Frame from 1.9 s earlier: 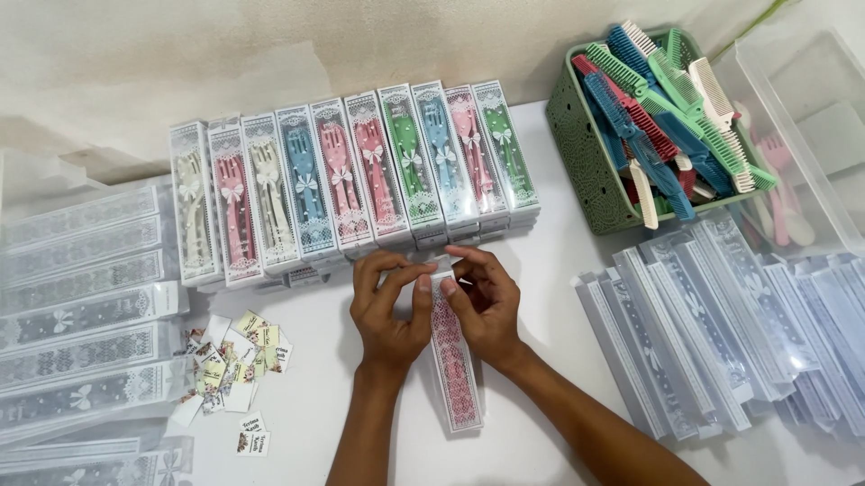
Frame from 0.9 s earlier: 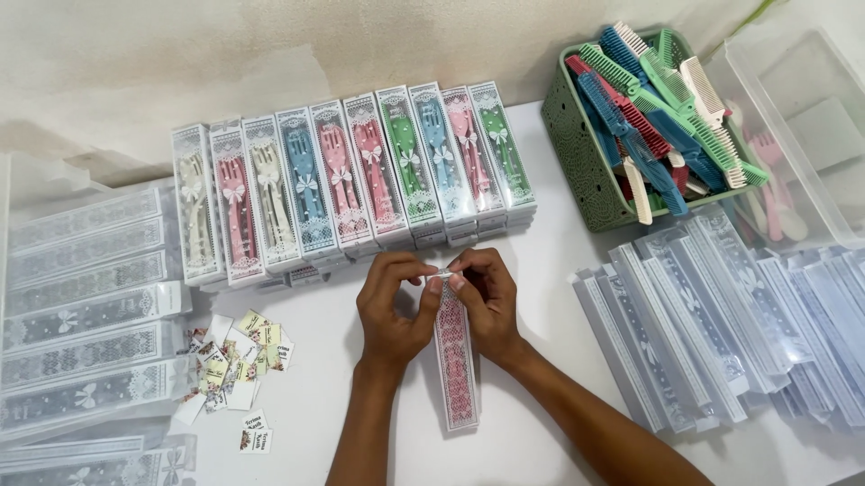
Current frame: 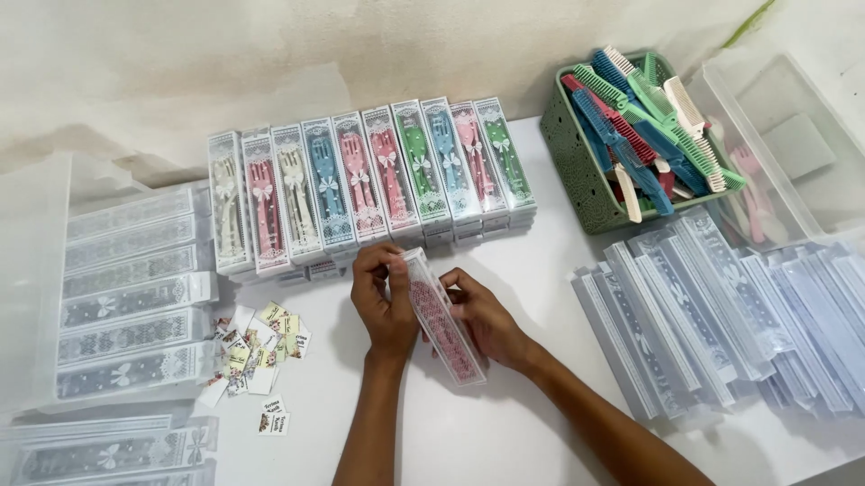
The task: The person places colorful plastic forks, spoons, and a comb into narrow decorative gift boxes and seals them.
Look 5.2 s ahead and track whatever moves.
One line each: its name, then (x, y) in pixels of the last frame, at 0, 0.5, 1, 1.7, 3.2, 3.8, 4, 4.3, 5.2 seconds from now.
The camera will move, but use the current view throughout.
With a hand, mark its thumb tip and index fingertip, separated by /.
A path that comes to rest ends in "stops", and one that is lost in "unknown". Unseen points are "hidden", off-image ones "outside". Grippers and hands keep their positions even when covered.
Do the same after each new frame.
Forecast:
gift box with pink cutlery: (443, 317) (494, 193) (479, 154) stops
clear gift box with white bow print: hidden hidden hidden hidden hidden (290, 215) (404, 319) (433, 341) (462, 345)
left hand: (400, 265)/(398, 261) (381, 264)/(378, 251) (397, 254)/(397, 250) (369, 248)/(370, 247) (166, 245)/(170, 239) (223, 101)/(221, 95) (382, 213)/(377, 215) (427, 263)/(426, 256) (418, 260)/(429, 260)
right hand: (453, 302)/(435, 295) (482, 197)/(498, 179) (476, 142)/(478, 131) (469, 255)/(471, 253) (456, 260)/(456, 255) (456, 260)/(456, 254) (457, 248)/(456, 245) (469, 244)/(459, 242) (450, 261)/(446, 255)

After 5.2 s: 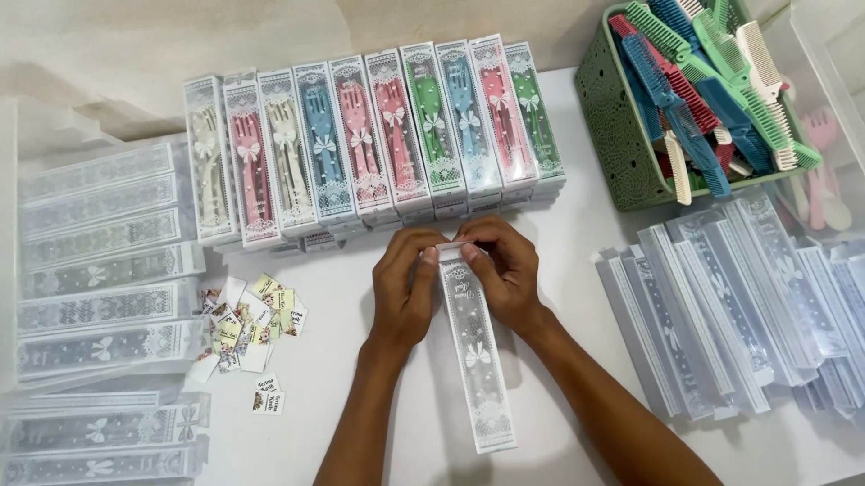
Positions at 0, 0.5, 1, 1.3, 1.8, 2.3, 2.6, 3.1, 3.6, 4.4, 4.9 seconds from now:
clear gift box with white bow print: (476, 346) (480, 350) (459, 338) (459, 337) (461, 343) (469, 342) (469, 345) (461, 343) stops
left hand: (430, 249)/(443, 248) (424, 266)/(430, 258) (428, 256)/(436, 242) (435, 251)/(430, 253) (438, 256)/(427, 263) (434, 250)/(426, 264) stops
right hand: (466, 249)/(462, 242) (460, 253)/(456, 247) (452, 251)/(452, 239) (446, 256)/(451, 238) (447, 254)/(451, 246) (601, 159)/(603, 161) outside (794, 134)/(812, 117) (805, 126)/(821, 109) (790, 120)/(814, 107) (817, 95)/(847, 95)

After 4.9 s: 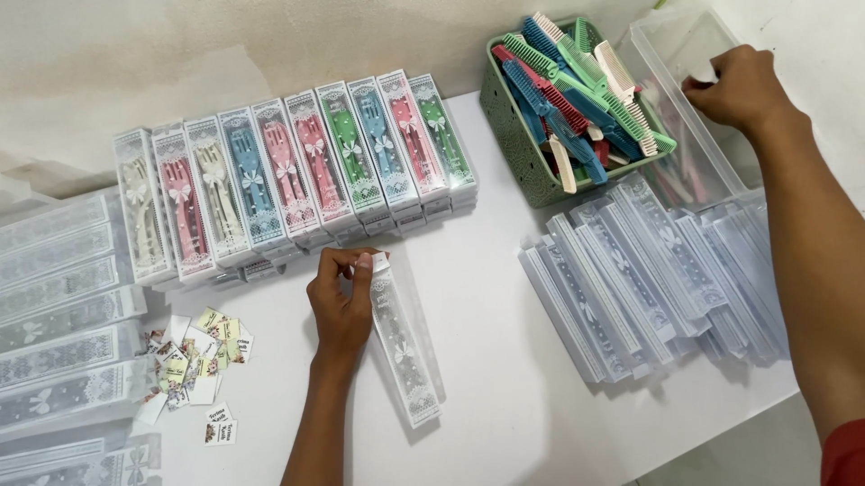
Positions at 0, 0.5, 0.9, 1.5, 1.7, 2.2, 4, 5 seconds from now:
clear gift box with white bow print: (401, 342) (403, 344) (403, 344) (404, 344) (404, 344) (403, 343) (398, 339) (356, 341)
white plastic spoon: hidden hidden hidden hidden hidden (716, 107) hidden (388, 274)
white plastic fork: hidden hidden hidden hidden hidden (721, 68) hidden (403, 268)
left hand: (367, 255)/(364, 268) (368, 257)/(367, 268) (370, 257)/(368, 268) (371, 256)/(369, 268) (370, 257)/(368, 269) (372, 256)/(368, 269) (362, 253)/(359, 265) (310, 261)/(306, 271)
right hand: (679, 100)/(703, 98) (659, 115)/(673, 113) (673, 116)/(682, 107) (725, 135)/(722, 133) (712, 125)/(715, 121) (691, 79)/(708, 101) unknown

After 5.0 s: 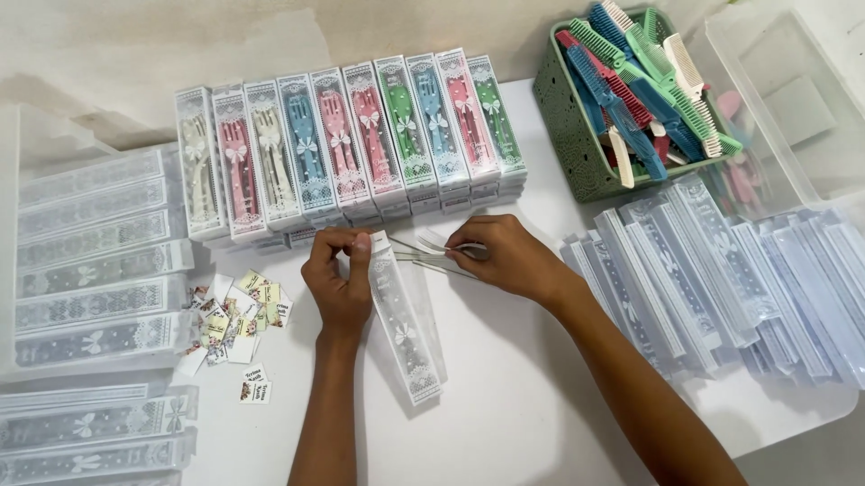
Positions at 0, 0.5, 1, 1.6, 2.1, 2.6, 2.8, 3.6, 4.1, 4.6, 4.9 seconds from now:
clear gift box with white bow print: (403, 320) (403, 319) (405, 320) (405, 317) (405, 314) (404, 313) (404, 313) (407, 314) (414, 311) (433, 321) (431, 320)
white plastic spoon: (439, 257) (444, 258) (454, 267) (462, 288) (452, 297) (452, 297) (452, 299) (458, 303) (447, 230) (453, 169) (421, 192)
white plastic fork: (453, 252) (457, 247) (470, 247) (477, 230) (462, 242) (452, 290) (450, 293) (455, 299) (446, 226) (454, 167) (420, 192)
left hand: (363, 236)/(359, 247) (365, 235)/(360, 247) (366, 236)/(360, 248) (364, 234)/(359, 245) (365, 232)/(360, 243) (364, 230)/(358, 242) (364, 229)/(359, 243) (369, 229)/(363, 243) (372, 233)/(368, 243) (409, 238)/(406, 246) (408, 240)/(405, 248)
right hand: (456, 256)/(452, 250) (457, 261)/(461, 237) (485, 253)/(473, 233) (455, 244)/(460, 242) (453, 250)/(456, 234) (443, 273)/(450, 248) (437, 273)/(448, 258) (437, 281)/(447, 278) (446, 208)/(442, 189) (472, 148)/(478, 132) (427, 178)/(426, 158)

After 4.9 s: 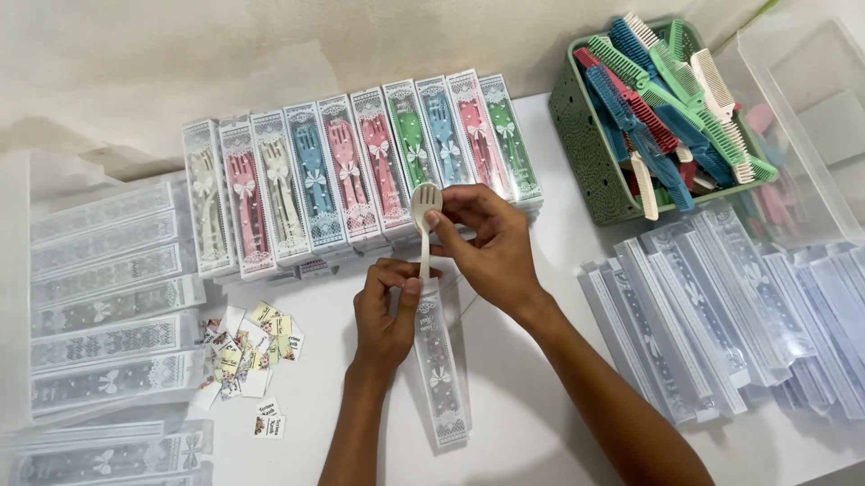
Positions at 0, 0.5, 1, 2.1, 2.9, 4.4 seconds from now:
clear gift box with white bow print: (439, 363) (435, 361) (433, 358) (426, 352) (423, 351) (426, 364)
white plastic spoon: (426, 236) (418, 278) (425, 327) (419, 345) (417, 344) (423, 361)
white plastic fork: (426, 234) (418, 274) (425, 323) (417, 340) (416, 339) (423, 357)
pair of white chopsticks: (468, 294) (468, 294) (468, 294) (462, 296) (464, 316) (477, 244)
left hand: (414, 279)/(412, 286) (415, 277)/(407, 284) (412, 270)/(406, 279) (375, 266)/(378, 275) (375, 265)/(378, 275) (393, 272)/(394, 278)
right hand: (432, 219)/(431, 197) (418, 246)/(411, 217) (422, 266)/(418, 258) (479, 277)/(474, 264) (474, 322)/(473, 313) (459, 225)/(455, 207)

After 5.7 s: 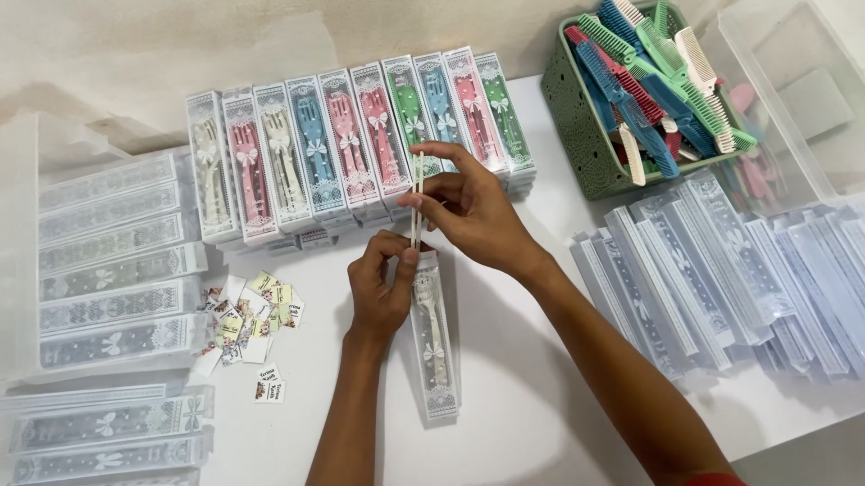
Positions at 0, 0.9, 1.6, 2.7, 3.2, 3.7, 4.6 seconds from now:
clear gift box with white bow print: (432, 337) (431, 333) (435, 330) (443, 308) (450, 311) (440, 323) (526, 133)
white plastic spoon: (431, 329) (429, 326) (432, 325) (443, 313) (450, 315) (440, 324) (525, 125)
white plastic fork: (431, 327) (429, 323) (432, 322) (443, 311) (450, 312) (440, 321) (525, 122)
pair of white chopsticks: (418, 203) (422, 287) (437, 329) (448, 316) (455, 318) (445, 327) (531, 133)
left hand: (413, 249)/(408, 258) (408, 244)/(404, 251) (403, 241)/(401, 248) (414, 248)/(380, 233) (426, 248)/(418, 235) (426, 249)/(421, 244) (362, 252)/(397, 258)
right hand: (411, 204)/(410, 152) (408, 237)/(399, 227) (437, 239)/(435, 223) (430, 257)/(437, 228) (440, 251)/(446, 228) (439, 249)/(441, 241) (540, 117)/(543, 109)

